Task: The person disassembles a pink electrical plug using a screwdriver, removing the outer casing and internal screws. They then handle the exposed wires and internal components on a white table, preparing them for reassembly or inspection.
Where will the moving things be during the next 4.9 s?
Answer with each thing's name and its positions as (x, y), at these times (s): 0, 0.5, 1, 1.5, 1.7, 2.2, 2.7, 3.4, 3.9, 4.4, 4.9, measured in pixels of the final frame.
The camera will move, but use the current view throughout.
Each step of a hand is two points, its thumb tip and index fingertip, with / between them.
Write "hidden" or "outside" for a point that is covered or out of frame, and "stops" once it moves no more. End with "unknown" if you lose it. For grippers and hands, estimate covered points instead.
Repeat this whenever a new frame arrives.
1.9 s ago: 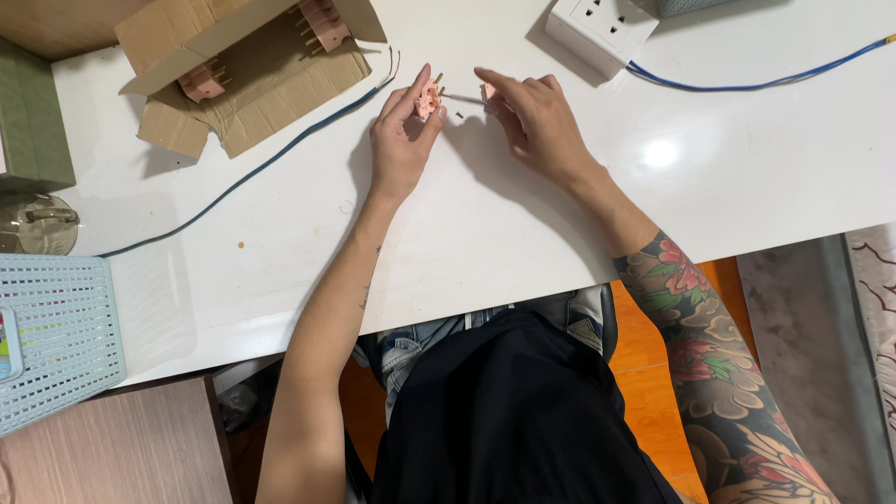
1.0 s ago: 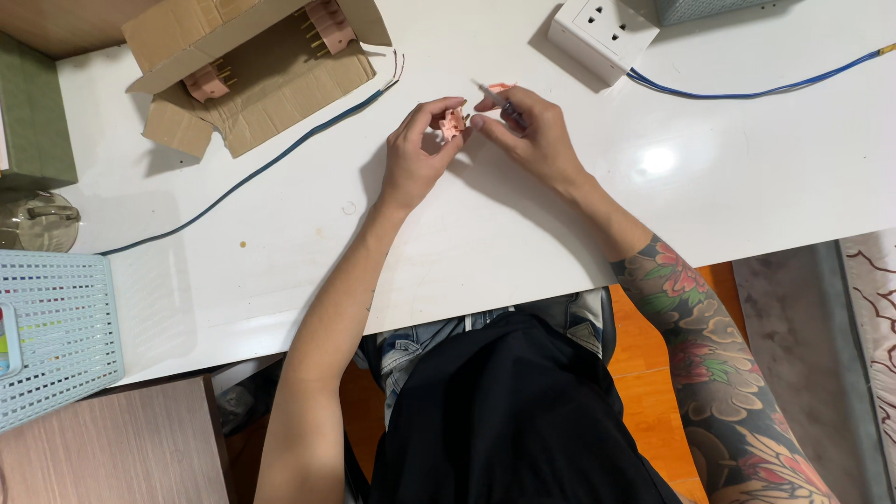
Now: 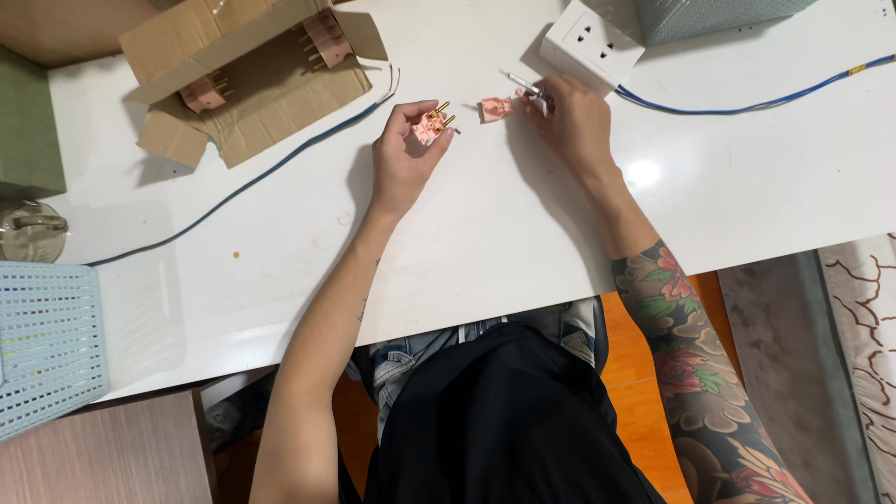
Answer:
pink plug body with brass prongs: (431, 126) (412, 115) (400, 101) (421, 106) (415, 103) (407, 98) (422, 127) (463, 172) stops
clear-handled screwdriver: (529, 88) (526, 76) (519, 81) (508, 87) (512, 83) (508, 76) (533, 73) (531, 85) (493, 130) stops
left hand: (448, 132)/(435, 107) (429, 120)/(406, 88) (402, 105)/(390, 75) (418, 114)/(415, 80) (414, 112)/(409, 79) (410, 106)/(394, 74) (440, 128)/(419, 92) (482, 171)/(464, 162) (473, 184)/(462, 167) (472, 182)/(466, 172) (476, 184)/(454, 170)
right hand: (526, 101)/(532, 98) (521, 92)/(532, 87) (517, 89)/(512, 84) (506, 101)/(506, 79) (511, 97)/(508, 79) (514, 91)/(518, 69) (528, 73)/(534, 69) (531, 71)/(530, 75) (480, 135)/(482, 119) stops

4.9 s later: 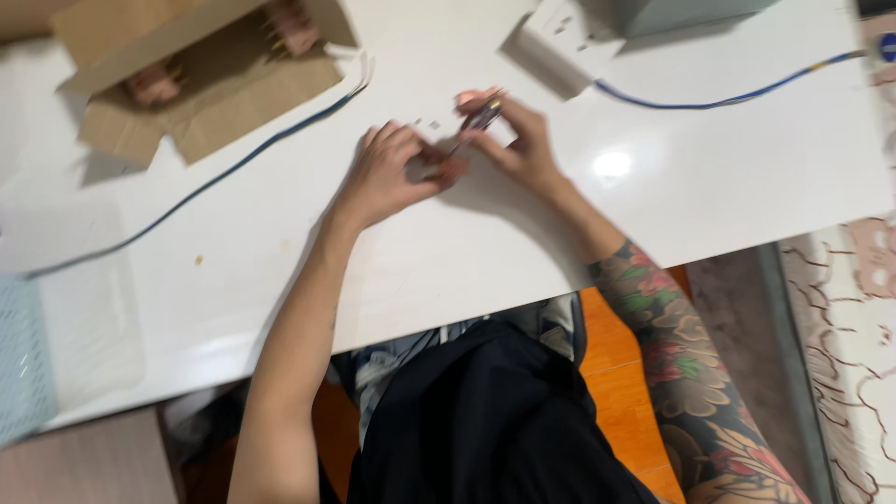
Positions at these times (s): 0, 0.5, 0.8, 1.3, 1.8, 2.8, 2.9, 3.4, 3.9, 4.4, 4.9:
clear-handled screwdriver: (473, 125) (473, 127) (476, 128) (475, 124) (475, 127) (476, 132) (474, 136) (468, 130) (458, 146) (462, 135) (464, 136)
right hand: (461, 134)/(464, 109) (458, 137)/(459, 105) (460, 137)/(459, 106) (461, 133)/(461, 103) (457, 135)/(457, 104) (458, 141)/(457, 107) (458, 141)/(464, 102) (472, 131)/(475, 96) (452, 153)/(461, 132) (458, 144)/(450, 117) (455, 146)/(443, 130)

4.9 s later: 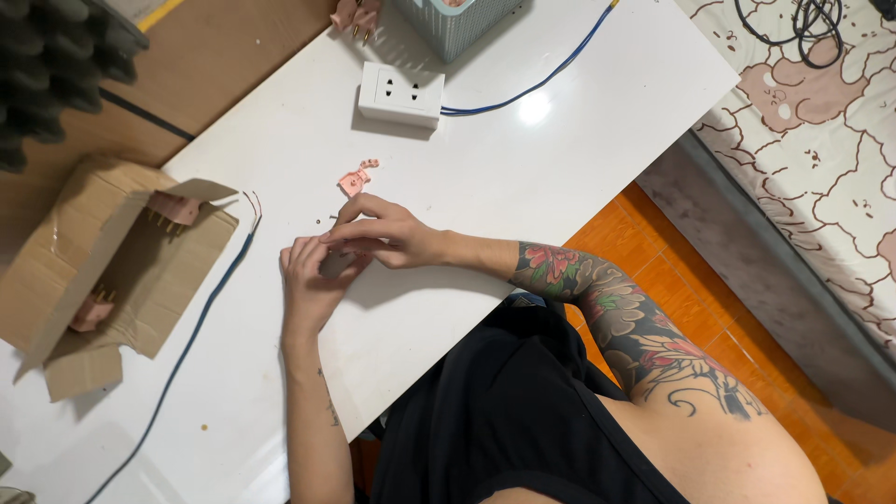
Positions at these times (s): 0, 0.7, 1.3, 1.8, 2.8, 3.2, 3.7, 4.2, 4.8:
right hand: (345, 245)/(327, 241) (352, 232)/(329, 225) (352, 231)/(328, 229) (347, 243)/(333, 234) (359, 222)/(348, 200) (364, 237)/(354, 219) (362, 238)/(347, 222) (358, 239)/(340, 227) (363, 248)/(335, 228)

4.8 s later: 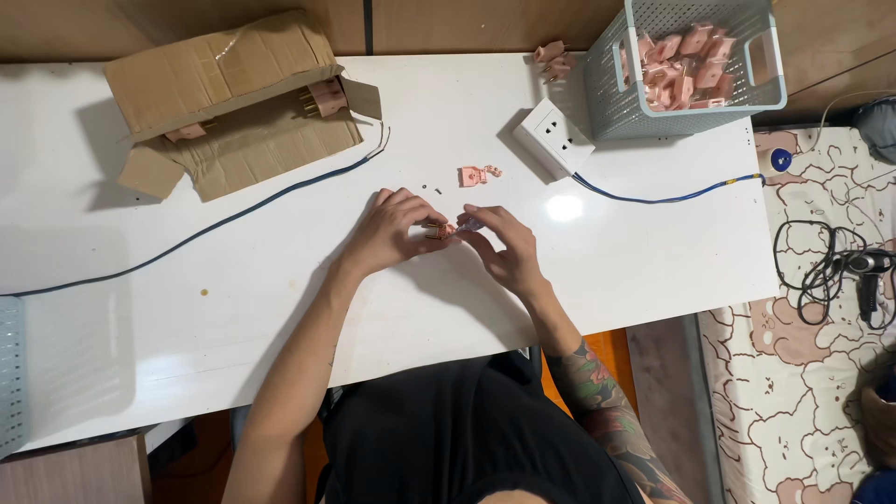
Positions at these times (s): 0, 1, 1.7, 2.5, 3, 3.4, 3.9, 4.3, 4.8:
clear-handled screwdriver: (468, 224) (458, 224) (450, 224) (448, 228) stops
right hand: (463, 234)/(465, 205) (474, 221)/(484, 199) (466, 223)/(471, 203) (479, 224)/(462, 201) (470, 225)/(466, 209) (479, 228)/(467, 204) (476, 233)/(471, 207) stops

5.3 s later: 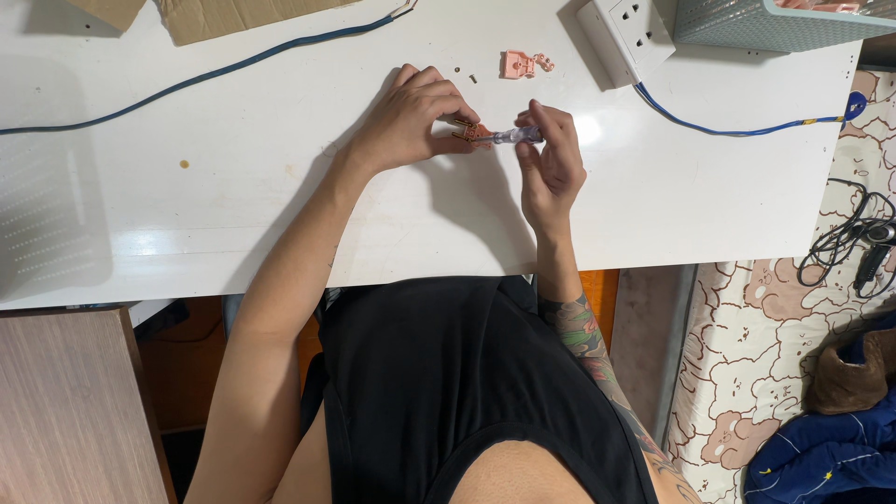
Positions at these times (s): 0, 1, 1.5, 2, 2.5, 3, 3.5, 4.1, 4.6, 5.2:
pink plug body with brass prongs: (475, 133) (475, 135) (478, 133) (472, 134) (457, 138) stops
clear-handled screwdriver: (510, 136) (563, 120) (588, 116) (600, 144) stops
dark blue cable with stripped ends: (206, 76) (206, 76) (206, 76) (206, 76) (206, 76) (206, 76) (199, 82) (222, 93) (217, 97) (209, 100)
left hand: (479, 149)/(473, 132) (476, 144)/(469, 131) (465, 154)/(476, 110) (459, 137)/(460, 106) (460, 158)/(450, 124) (442, 85)/(429, 56) (384, 23)/(392, 26) (431, 72)/(437, 79) (426, 66)/(439, 72) (423, 60)/(437, 68)
right hand: (524, 139)/(533, 107) (584, 134)/(595, 132) (589, 142)/(607, 122) (483, 154)/(488, 132) (494, 151)/(495, 135) (563, 69)/(551, 54) (562, 67)/(552, 54) (470, 95)/(478, 56) (475, 86)/(477, 87) (500, 75)/(488, 99)

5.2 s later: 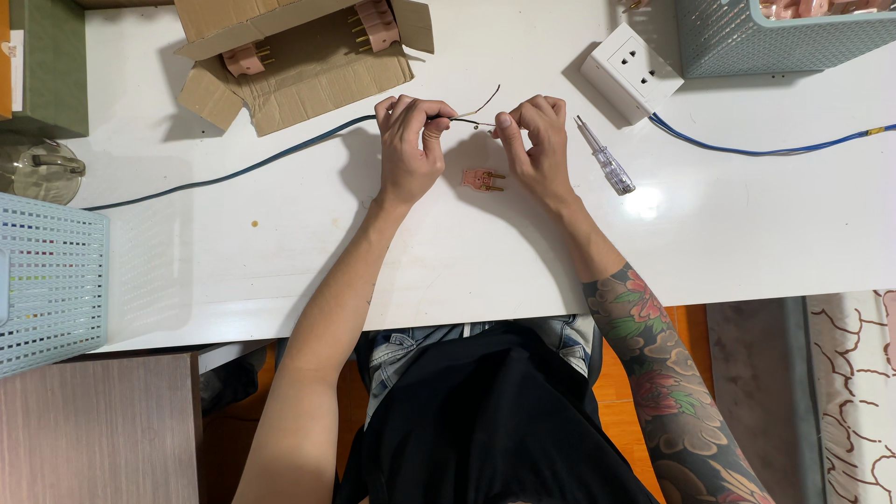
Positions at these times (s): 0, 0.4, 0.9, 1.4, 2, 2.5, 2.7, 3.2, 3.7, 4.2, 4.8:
left hand: (436, 113)/(450, 118) (448, 119)/(454, 121) (466, 126)/(460, 127) (467, 132)/(467, 139) (467, 130)/(467, 136) (473, 133)/(470, 133) (464, 128)/(463, 134) (467, 130)/(465, 138) (472, 127)/(471, 129) (470, 123)/(468, 123) (452, 114)/(451, 119)
right hand: (504, 115)/(499, 139) (526, 108)/(510, 123) (496, 121)/(499, 109) (496, 121)/(496, 123) (488, 128)/(492, 128) (490, 128)/(490, 134) (496, 135)/(490, 114) (494, 122)/(492, 128) (500, 118)/(501, 135) (509, 112)/(511, 135) (532, 96)/(532, 106)

